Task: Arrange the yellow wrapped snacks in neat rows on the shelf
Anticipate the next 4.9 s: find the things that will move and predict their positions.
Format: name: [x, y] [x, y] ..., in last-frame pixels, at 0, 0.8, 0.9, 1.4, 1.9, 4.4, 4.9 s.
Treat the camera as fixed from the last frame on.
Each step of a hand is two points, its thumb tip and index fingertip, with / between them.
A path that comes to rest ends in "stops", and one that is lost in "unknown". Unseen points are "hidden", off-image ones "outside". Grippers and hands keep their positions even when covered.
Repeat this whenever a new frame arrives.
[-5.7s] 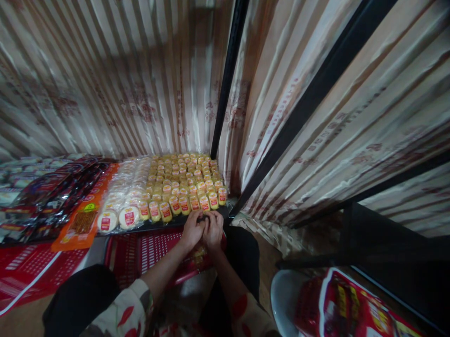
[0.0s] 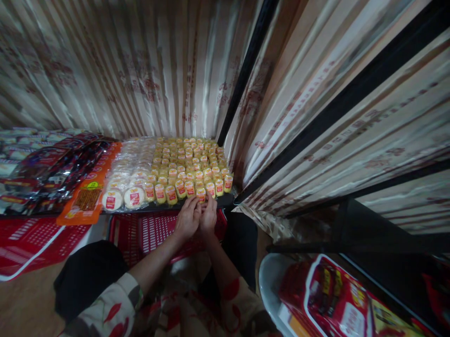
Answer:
right hand: [202, 204]/[206, 194] [203, 204]/[201, 196] [203, 203]/[201, 196] [203, 208]/[201, 199] [202, 211]/[200, 203] [175, 222]/[176, 220] [179, 229]/[176, 227]

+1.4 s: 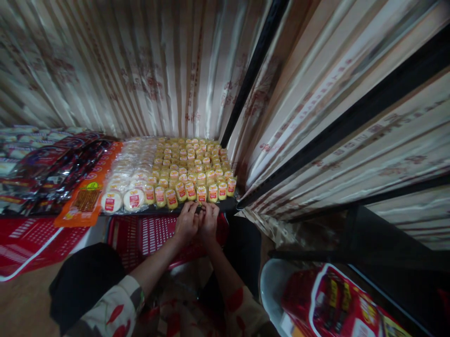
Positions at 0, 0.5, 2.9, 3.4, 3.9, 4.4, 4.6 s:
yellow wrapped snack with red label: hidden hidden hidden [170, 232] [176, 232] [182, 233] [184, 230]
right hand: [204, 212]/[202, 203] [203, 215]/[201, 207] [175, 225]/[176, 223] [179, 233]/[176, 230] [181, 234]/[180, 224] [186, 233]/[181, 220] [187, 230]/[182, 217]

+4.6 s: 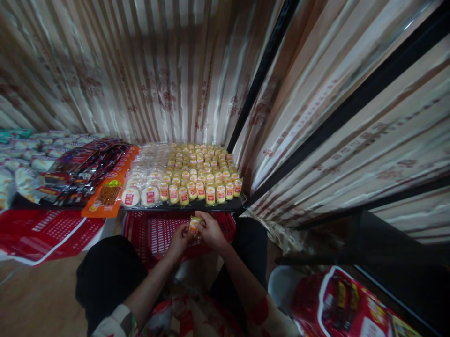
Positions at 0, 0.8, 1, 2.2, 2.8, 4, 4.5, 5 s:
yellow wrapped snack with red label: [195, 225] [197, 201] [198, 199] [196, 195] [195, 195] [193, 191] stops
right hand: [198, 224]/[193, 213] [202, 217]/[199, 205] [203, 215]/[199, 203] [198, 212]/[194, 203] [195, 210]/[192, 201] [196, 204]/[190, 197] stops

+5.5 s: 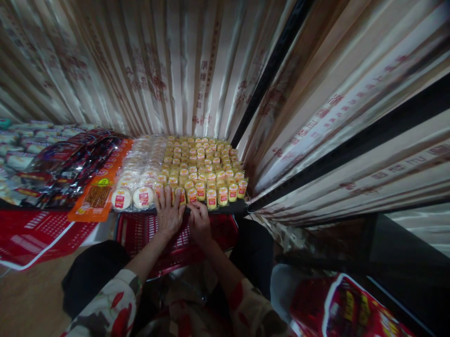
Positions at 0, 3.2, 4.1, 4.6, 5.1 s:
yellow wrapped snack with red label: hidden hidden [187, 230] [190, 235] [200, 231]

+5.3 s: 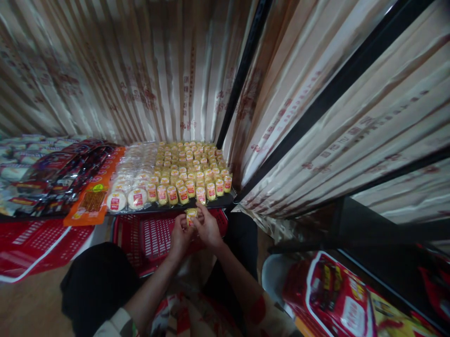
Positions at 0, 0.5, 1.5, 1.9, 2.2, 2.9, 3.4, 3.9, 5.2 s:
yellow wrapped snack with red label: [191, 217] [192, 205] [193, 198] [195, 196] [195, 196] [193, 193] [184, 194] stops
left hand: [194, 225]/[189, 218] [193, 211]/[190, 208] [193, 205]/[189, 203] [194, 204]/[193, 202] [193, 202]/[192, 201] [192, 205]/[193, 204] [194, 205]/[195, 205] [195, 209]/[197, 210] unknown
right hand: [194, 218]/[195, 204] [205, 205]/[203, 196] [202, 203]/[208, 190] [203, 203]/[209, 191] [203, 202]/[208, 191] [203, 202]/[203, 198] [202, 203]/[202, 200] [203, 208]/[199, 206] unknown

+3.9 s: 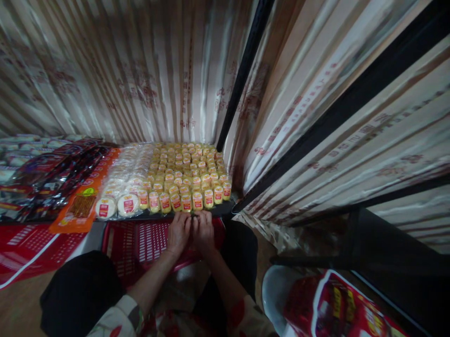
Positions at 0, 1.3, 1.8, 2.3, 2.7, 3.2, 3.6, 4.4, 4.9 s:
yellow wrapped snack with red label: hidden hidden hidden hidden [173, 242] [178, 245] [195, 235] [223, 198] [229, 197]

